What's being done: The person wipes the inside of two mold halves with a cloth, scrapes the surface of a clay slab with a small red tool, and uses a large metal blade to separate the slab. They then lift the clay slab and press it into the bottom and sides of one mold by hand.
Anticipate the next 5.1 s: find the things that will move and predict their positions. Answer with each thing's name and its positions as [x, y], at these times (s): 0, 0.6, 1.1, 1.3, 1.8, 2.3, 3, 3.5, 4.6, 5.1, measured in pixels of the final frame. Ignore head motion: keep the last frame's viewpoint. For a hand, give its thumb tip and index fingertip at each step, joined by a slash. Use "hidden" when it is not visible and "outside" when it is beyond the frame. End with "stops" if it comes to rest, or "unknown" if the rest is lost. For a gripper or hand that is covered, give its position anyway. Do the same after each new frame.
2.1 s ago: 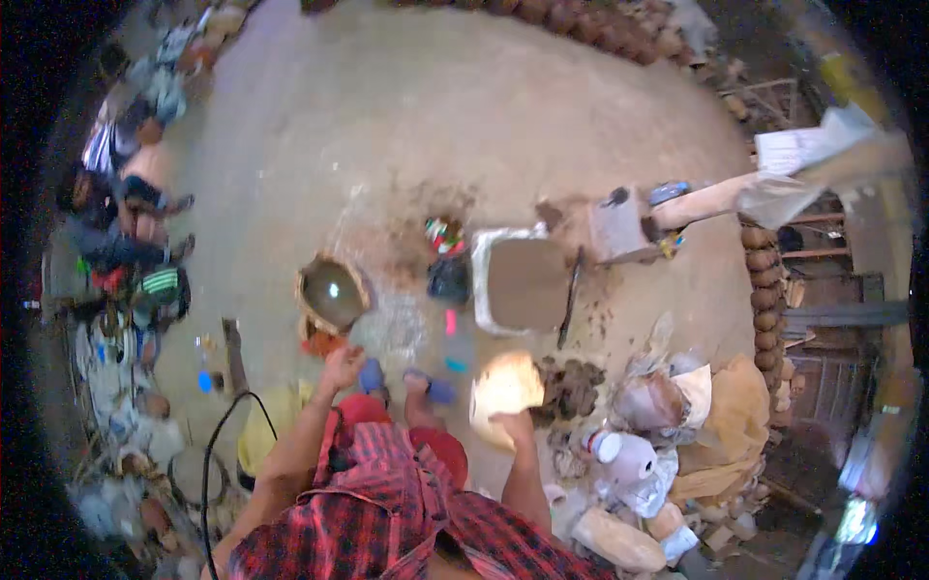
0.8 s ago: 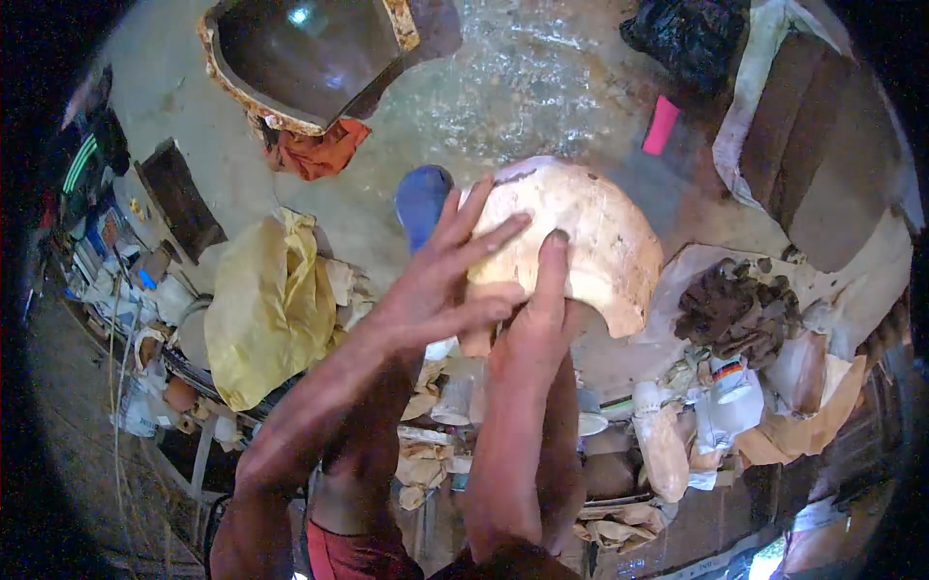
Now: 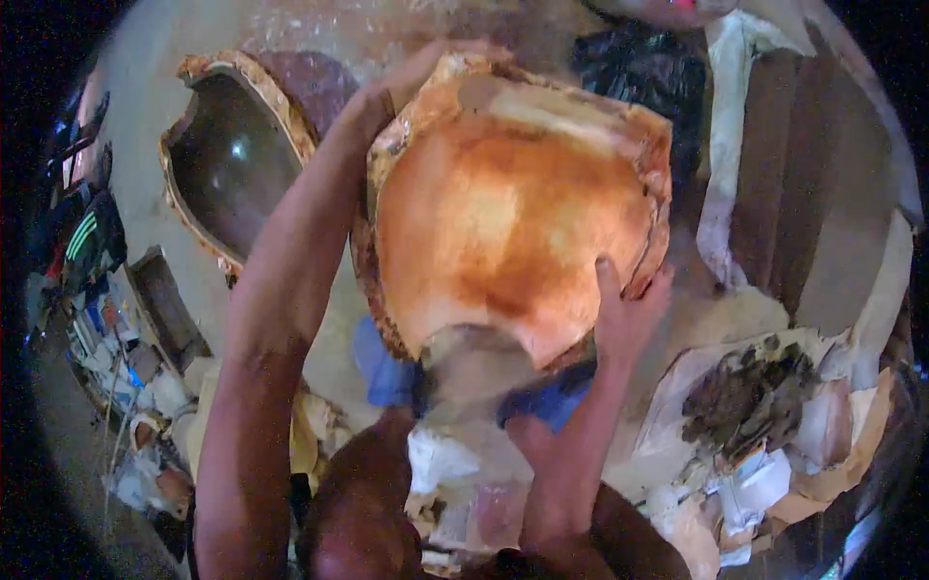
empty orange-stained mold half: [515, 217] [459, 256] [439, 241] [439, 241] [439, 241] [573, 203] [460, 142] [376, 200] [383, 152] [417, 139]
clay-lined mold half: [235, 157] [235, 157] [240, 164] [226, 171] [179, 119] [173, 130] stops
orange cloth bundle: [266, 293] [266, 293] [266, 293] [266, 293] [266, 293] [266, 293] [255, 284] [262, 284] [363, 300] [318, 269]
left hand: [482, 58]/[504, 63] [205, 197]/[188, 152] [302, 273]/[223, 243] [290, 272]/[211, 246] [204, 195]/[156, 186] [422, 277]/[371, 196] [305, 269]/[260, 223] [262, 297]/[250, 277] [296, 203]/[273, 178] [301, 176]/[324, 156]
right hand: [594, 260]/[642, 245] [512, 95]/[554, 63] [321, 87]/[362, 76] [304, 84]/[353, 63] [244, 37]/[283, 30] [631, 263]/[665, 256] [550, 160]/[602, 142] [483, 154]/[528, 111] [404, 320]/[401, 279] [347, 254]/[335, 208]

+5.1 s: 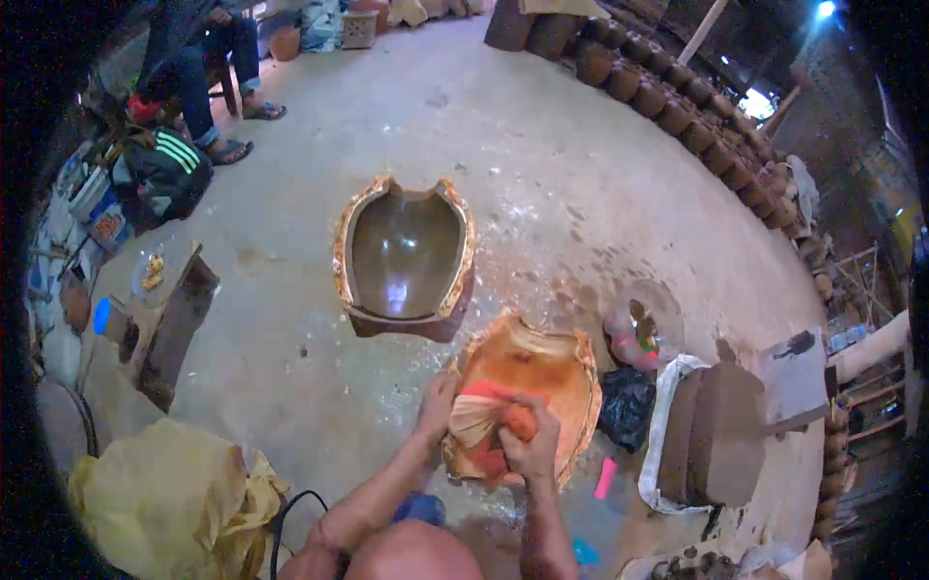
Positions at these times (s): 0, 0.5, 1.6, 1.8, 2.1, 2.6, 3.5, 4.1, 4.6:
empty orange-stained mold half: [525, 391] [523, 399] [551, 406] [539, 401] [538, 401] [512, 407] [523, 403] [520, 404] [500, 401]
orange cloth bundle: [493, 425] [506, 369] [540, 457] [520, 451] [513, 412] [555, 356] [576, 361] [357, 360] [306, 425]
left hand: [452, 371]/[459, 370] [480, 395]/[456, 355] [506, 417]/[503, 363] [488, 414]/[483, 362] [487, 410]/[478, 359] [462, 407]/[456, 355] [486, 416]/[478, 365] [468, 409]/[451, 370] [439, 415]/[433, 382]
right hand: [494, 429]/[501, 401] [514, 386]/[524, 366] [545, 470]/[557, 454] [522, 463]/[534, 444] [523, 428]/[532, 412] [563, 370]/[574, 354] [581, 362]/[598, 349] [361, 413]/[377, 374] [492, 462]/[516, 432]

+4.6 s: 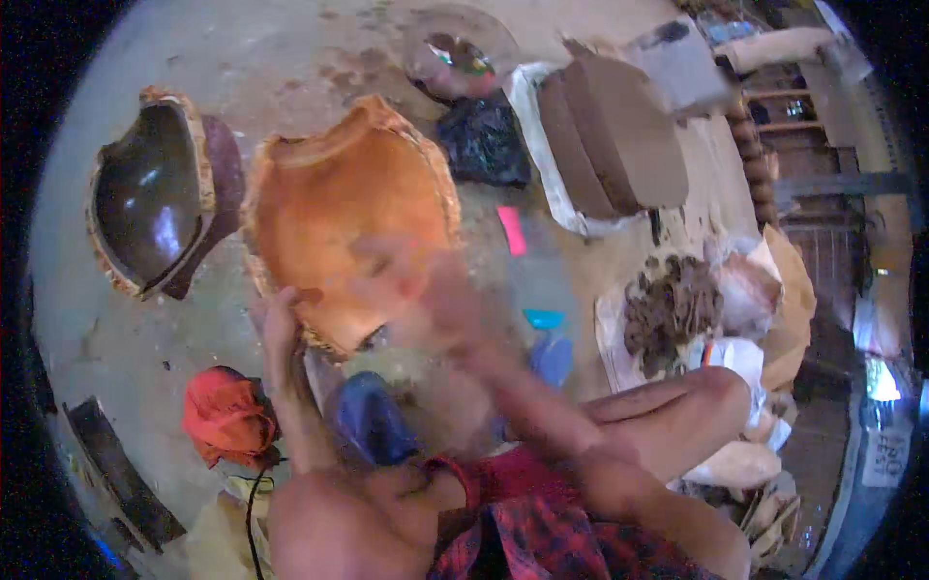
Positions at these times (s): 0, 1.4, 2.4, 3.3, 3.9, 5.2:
empty orange-stained mold half: [353, 225] [340, 241] [353, 211] [384, 218] stops
small red scraper: [512, 229] [533, 194] [453, 59] [650, 78] [581, 57] [657, 171]
left hand: [303, 293]/[277, 265] [305, 305]/[261, 271] [268, 337]/[228, 315] [581, 75]/[553, 53] [566, 59]/[569, 68] [639, 223]/[602, 165]
right hand: [365, 313]/[367, 259] [546, 204]/[550, 187] [465, 63]/[462, 59] [651, 82]/[649, 83] [599, 69]/[591, 64] [662, 184]/[651, 172]

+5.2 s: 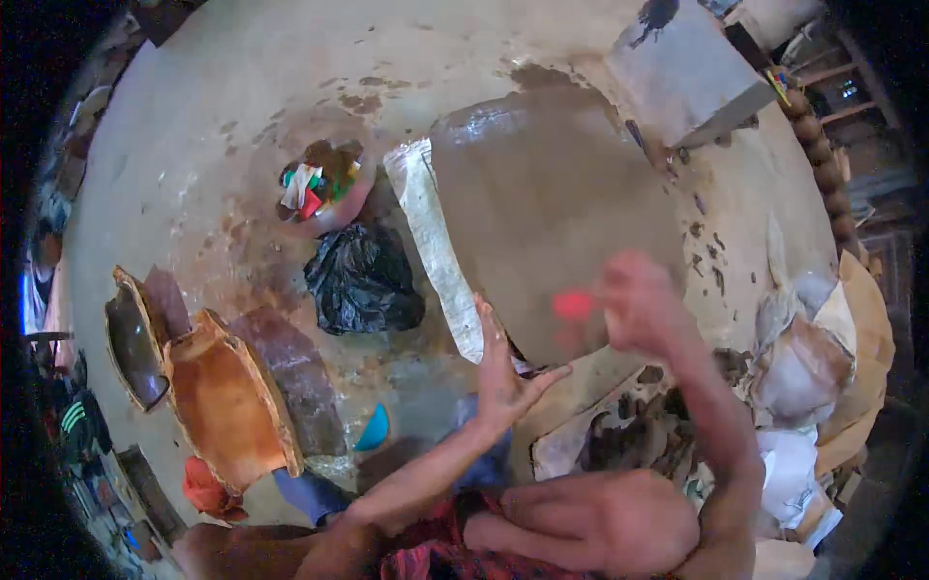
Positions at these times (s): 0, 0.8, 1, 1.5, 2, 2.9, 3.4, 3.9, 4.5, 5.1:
small red scraper: [575, 303] [619, 248] [563, 103] [657, 357] [595, 112] [631, 305] [709, 293] [600, 202] [464, 124] [461, 124]
left hand: [567, 372]/[487, 301] [575, 372]/[494, 305] [584, 376]/[503, 305] [568, 377]/[493, 309] [572, 384]/[493, 318] [566, 379]/[504, 307] [541, 375]/[498, 302] [546, 380]/[506, 308] [542, 377]/[503, 303] [535, 374]/[504, 303]
right hand: [610, 309]/[588, 291] [651, 257]/[631, 237] [606, 112]/[585, 100] [684, 340]/[665, 330] [620, 110]/[600, 99] [631, 342]/[632, 339] [697, 294]/[702, 295] [575, 95]/[584, 95] [485, 132]/[462, 129] [482, 125]/[460, 115]

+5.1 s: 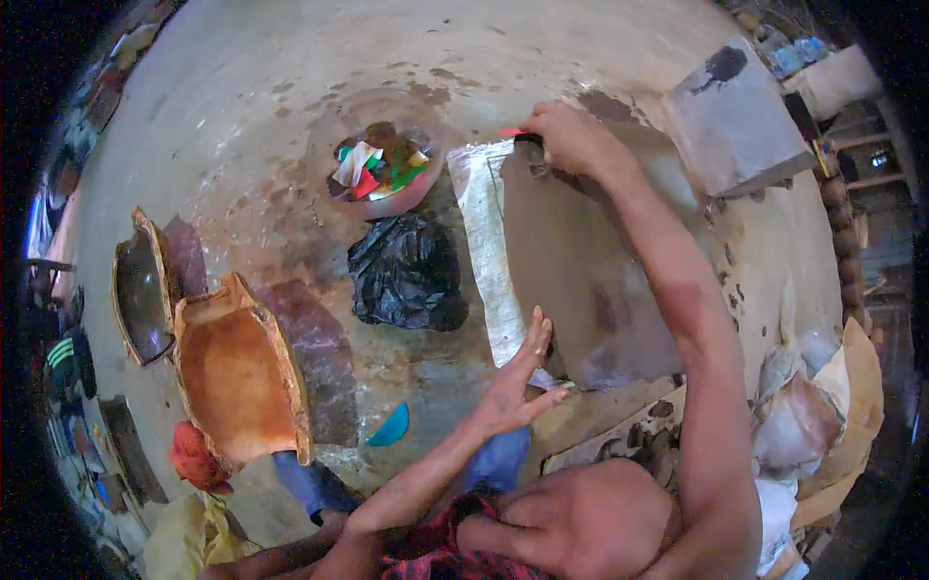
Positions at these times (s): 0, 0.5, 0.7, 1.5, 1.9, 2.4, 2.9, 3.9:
small red scraper: [514, 132] [555, 275] [586, 355] [602, 418] [450, 353] stops
long dark metal blade: [685, 182] [685, 182] [685, 182] [685, 182] [685, 182] [702, 270] [819, 217] hidden
left hand: [566, 392]/[548, 319] [560, 393]/[547, 321] [555, 392]/[548, 320] [381, 425]/[389, 391] [375, 479]/[373, 461] [577, 497]/[556, 490] [753, 273]/[729, 272] [849, 312]/[843, 325]
right hand: [551, 140]/[529, 125] [593, 292]/[571, 273] [614, 355]/[592, 335] [621, 423]/[606, 407] [603, 465]/[602, 463] [681, 334]/[691, 320] [760, 389]/[760, 378] [844, 339]/[834, 341]

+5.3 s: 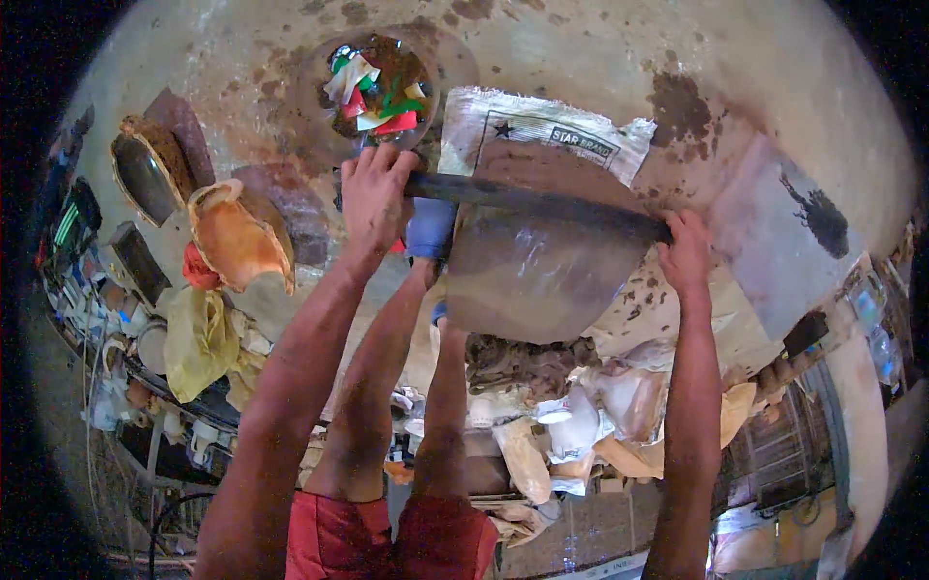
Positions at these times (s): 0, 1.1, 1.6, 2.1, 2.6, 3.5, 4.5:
long dark metal blade: [534, 202] [538, 209] [561, 221] [561, 231] [551, 227] [530, 374] [624, 400]
left hand: [401, 189]/[409, 170] [407, 193]/[422, 171] [423, 197]/[438, 173] [427, 191]/[445, 165] [426, 196]/[439, 169] [419, 310]/[425, 292] [559, 304]/[599, 288]
right hand: [660, 249]/[666, 216] [661, 246]/[662, 211] [670, 253]/[674, 220] [661, 263]/[663, 230] [665, 257]/[667, 231] [564, 357]/[570, 342] [542, 390]/[555, 382]

